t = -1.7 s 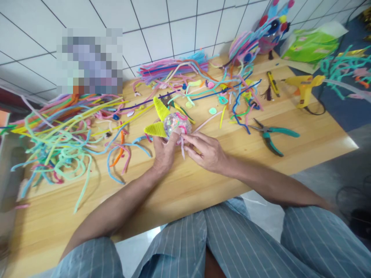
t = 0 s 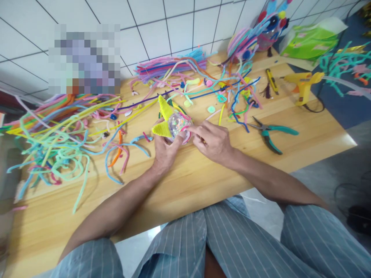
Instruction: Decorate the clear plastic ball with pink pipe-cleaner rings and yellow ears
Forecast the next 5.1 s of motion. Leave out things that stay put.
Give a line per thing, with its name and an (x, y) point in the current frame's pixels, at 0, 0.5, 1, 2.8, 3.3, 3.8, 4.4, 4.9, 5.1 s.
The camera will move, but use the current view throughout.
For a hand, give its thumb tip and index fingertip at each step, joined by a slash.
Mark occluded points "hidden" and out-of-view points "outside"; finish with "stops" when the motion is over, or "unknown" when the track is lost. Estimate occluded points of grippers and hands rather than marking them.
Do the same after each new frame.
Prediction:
yellow hot glue gun: (304, 82) (304, 82) (304, 82) (304, 82) (311, 80) (275, 93) (199, 122) (210, 133) (214, 137)
pale pink pipe cleaner: (189, 131) (190, 131) (191, 130) (196, 134) (197, 134) (197, 131) (194, 131) (195, 138) (195, 137)
right hand: (197, 133)/(186, 130) (198, 131)/(188, 131) (197, 130)/(190, 132) (296, 94)/(305, 92) (295, 89)/(299, 95) unknown

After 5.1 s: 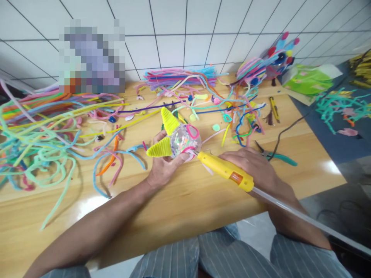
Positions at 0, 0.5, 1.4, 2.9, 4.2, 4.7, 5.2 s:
yellow hot glue gun: (226, 171) (227, 174) (227, 175) (227, 175) (314, 123) (309, 126) (309, 126)
right hand: (228, 172)/(216, 161) (231, 174)/(218, 159) (230, 173)/(216, 163) (229, 177)/(217, 163) (299, 127)/(300, 129) (277, 146)/(287, 138) (202, 155)/(195, 156)

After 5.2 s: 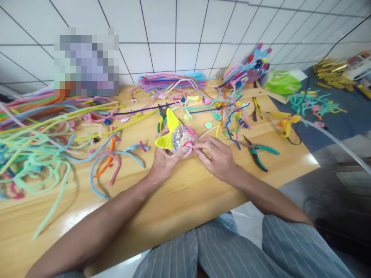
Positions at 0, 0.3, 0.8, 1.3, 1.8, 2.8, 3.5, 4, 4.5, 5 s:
clear plastic ball with yellow ears: (183, 140) (185, 141) (186, 142) (186, 142) (186, 142) (187, 140) (188, 139) (188, 141) (187, 144) (185, 147)
left hand: (191, 147)/(169, 127) (192, 148)/(171, 127) (194, 153)/(174, 129) (194, 153)/(174, 130) (192, 150)/(176, 129) (195, 159)/(181, 136) (194, 156)/(180, 135) (195, 161)/(180, 134) (165, 109)/(174, 122) (188, 139)/(181, 120)
right hand: (198, 148)/(192, 150) (200, 148)/(193, 149) (201, 147)/(195, 151) (201, 147)/(195, 149) (201, 149)/(190, 150) (203, 144)/(195, 145) (204, 142)/(196, 143) (203, 141)/(196, 142) (201, 142)/(193, 145) (199, 145)/(190, 149)

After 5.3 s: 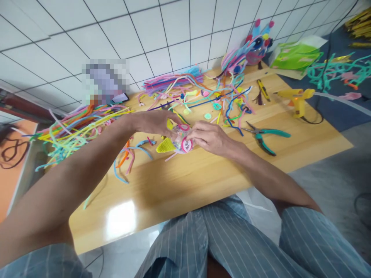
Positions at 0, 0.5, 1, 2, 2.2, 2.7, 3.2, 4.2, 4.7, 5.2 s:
left hand: (181, 141)/(182, 129) (182, 146)/(182, 137) (182, 146)/(186, 134) (183, 148)/(186, 135) unknown
right hand: (193, 136)/(187, 141) (190, 139)/(185, 143) (190, 140)/(188, 141) (192, 140)/(189, 143) (191, 140)/(190, 143) (192, 140)/(190, 143) (188, 145)/(186, 140) (187, 147)/(184, 138) (191, 145)/(189, 146) (190, 148)/(185, 150)

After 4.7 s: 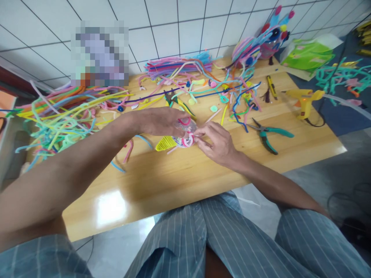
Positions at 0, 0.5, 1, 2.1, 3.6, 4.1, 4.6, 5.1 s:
left hand: (188, 136)/(189, 125) (185, 134)/(187, 123) (184, 132)/(184, 123) (183, 132)/(183, 124) (179, 138)/(185, 119) (181, 133)/(182, 119) stops
right hand: (196, 137)/(194, 137) (195, 140)/(190, 142) (193, 143)/(187, 143) (193, 144)/(182, 141) (191, 142)/(181, 139) (191, 142)/(183, 137) stops

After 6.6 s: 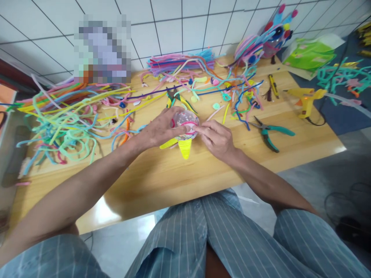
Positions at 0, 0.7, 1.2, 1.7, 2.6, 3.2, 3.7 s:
clear plastic ball with yellow ears: (185, 125) (182, 127) (182, 127) (181, 129) (182, 131) (181, 132) (179, 133)
pale pink pipe cleaner: (192, 129) (191, 130) (192, 129) (190, 130) (189, 137) (187, 138) (186, 140)
left hand: (189, 128)/(186, 113) (186, 126)/(182, 116) (186, 128)/(184, 117) (188, 130)/(181, 118) (188, 136)/(183, 117) (186, 137)/(180, 118) (184, 138)/(176, 119)
right hand: (202, 130)/(191, 129) (200, 130)/(189, 130) (200, 128)/(191, 127) (200, 130)/(190, 131) (198, 136)/(190, 135) (196, 138)/(189, 138) (192, 141)/(187, 141)

